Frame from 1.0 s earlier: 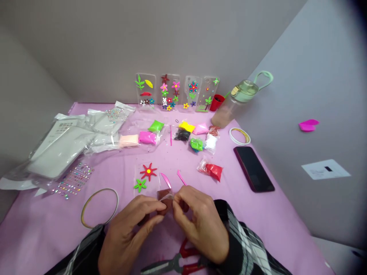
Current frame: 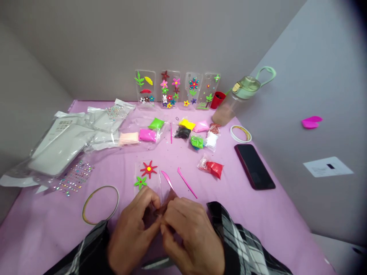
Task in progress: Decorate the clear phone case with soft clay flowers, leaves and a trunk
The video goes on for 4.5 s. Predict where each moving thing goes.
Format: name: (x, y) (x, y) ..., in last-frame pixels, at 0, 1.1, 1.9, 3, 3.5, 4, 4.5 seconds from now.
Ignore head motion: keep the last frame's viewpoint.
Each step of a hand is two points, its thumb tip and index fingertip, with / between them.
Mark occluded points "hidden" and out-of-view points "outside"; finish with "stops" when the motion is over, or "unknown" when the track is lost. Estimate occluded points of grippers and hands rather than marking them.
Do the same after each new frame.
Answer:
small bag of brown clay: (168, 200) (171, 220) (169, 209) (168, 212) (170, 217) (167, 216) (204, 166)
left hand: (163, 210)/(157, 216) (162, 216)/(153, 228) (154, 206)/(154, 203) (157, 207)/(159, 202) (162, 210)/(164, 220) (159, 205)/(159, 218) (155, 202)/(158, 193)
right hand: (166, 224)/(170, 236) (158, 232)/(164, 222) (168, 202)/(174, 200) (164, 205)/(163, 210) (166, 205)/(164, 219) (167, 203)/(162, 218) (212, 158)/(205, 152)

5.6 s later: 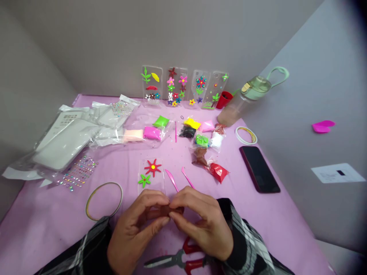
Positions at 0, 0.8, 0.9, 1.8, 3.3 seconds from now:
brown clay trunk piece: (167, 210) (163, 208) (163, 207) (167, 212) (157, 197)
left hand: (167, 215)/(169, 206) (161, 211)/(166, 209) (165, 212)/(167, 211) (168, 215)/(165, 216) (153, 195)/(162, 193)
right hand: (172, 213)/(167, 211) (169, 215)/(164, 212) (171, 214)/(167, 216) (173, 209)/(171, 213) (188, 180)/(181, 175)

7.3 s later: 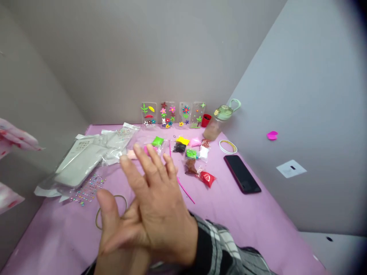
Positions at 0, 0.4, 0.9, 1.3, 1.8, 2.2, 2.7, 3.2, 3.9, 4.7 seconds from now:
brown clay trunk piece: hidden (146, 201) (156, 209) (155, 210) (161, 213) (163, 213) (161, 213) (161, 209) (158, 204) (158, 202)
left hand: (111, 189)/(158, 169) (131, 180)/(157, 172) (155, 214)/(154, 203) (153, 213)/(154, 209) (154, 216)/(155, 212) (153, 218)/(154, 213) (151, 219)/(153, 212) (152, 219)/(156, 216) (146, 212)/(149, 215) (153, 216)/(159, 214)
right hand: (82, 252)/(116, 165) (150, 191)/(147, 173) (159, 214)/(155, 211) (155, 214)/(154, 210) (155, 220)/(154, 215) (156, 220)/(156, 218) (156, 218)/(154, 218) (156, 212)/(156, 210) (155, 197)/(156, 194) (157, 199)/(153, 195)

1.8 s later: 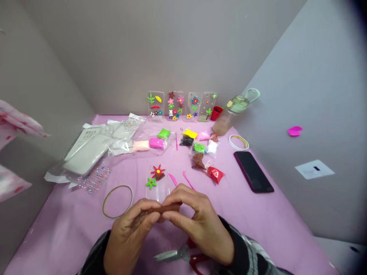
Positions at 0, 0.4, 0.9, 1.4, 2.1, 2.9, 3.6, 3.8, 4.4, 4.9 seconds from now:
brown clay trunk piece: (167, 209) (169, 208) (167, 208) (167, 204) (163, 198) (163, 195) (162, 197) (162, 195) hidden hidden
left hand: (160, 210)/(160, 207) (158, 213)/(159, 208) (156, 214)/(158, 207) (157, 213)/(162, 211) (150, 205)/(153, 208) (157, 209)/(163, 207) (158, 207)/(164, 204) (160, 206)/(167, 203) stops
right hand: (161, 216)/(160, 210) (162, 215)/(162, 213) (162, 213)/(159, 213) (161, 207)/(161, 204) (161, 191)/(161, 188) (162, 193)/(158, 188) (162, 194)/(158, 190) (163, 193)/(159, 186) (169, 203)/(159, 193) (170, 205)/(159, 195)

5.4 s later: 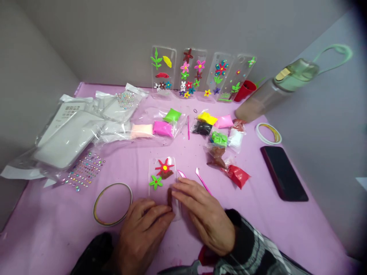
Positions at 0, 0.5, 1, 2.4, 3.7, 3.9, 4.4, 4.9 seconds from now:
left hand: (170, 222)/(175, 214) (168, 219)/(173, 215) (167, 219)/(172, 219) (165, 218)/(167, 225) stops
right hand: (188, 209)/(171, 196) (184, 214)/(168, 203) (184, 219)/(168, 210) (180, 207)/(168, 195) (165, 183)/(161, 175) (168, 183)/(166, 182) (171, 184)/(168, 180) (168, 183)/(168, 177)

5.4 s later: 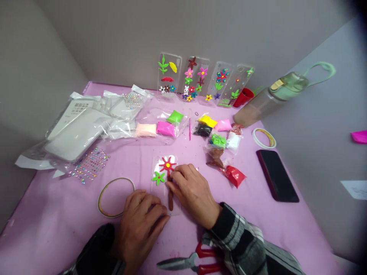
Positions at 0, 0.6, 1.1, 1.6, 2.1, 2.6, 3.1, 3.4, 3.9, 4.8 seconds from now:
small brown clay lump: (170, 176) (170, 177) (172, 178) (172, 175) (175, 174) (182, 179) hidden hidden hidden hidden
left hand: (165, 211)/(168, 215) (164, 211)/(168, 216) (164, 211)/(168, 216) (159, 197)/(164, 198) (172, 172)/(174, 171) (172, 172)/(175, 172) (172, 172)/(175, 171) (171, 171)/(174, 170) (164, 170)/(167, 169) (162, 171)/(166, 170)
right hand: (169, 180)/(171, 181) (170, 181)/(170, 184) (173, 182)/(177, 179) (173, 178)/(173, 180) (173, 177)/(173, 178) (180, 178)/(178, 179) (180, 178)/(179, 181) (177, 180)/(179, 181) (196, 157)/(195, 170) (178, 170)/(177, 170)

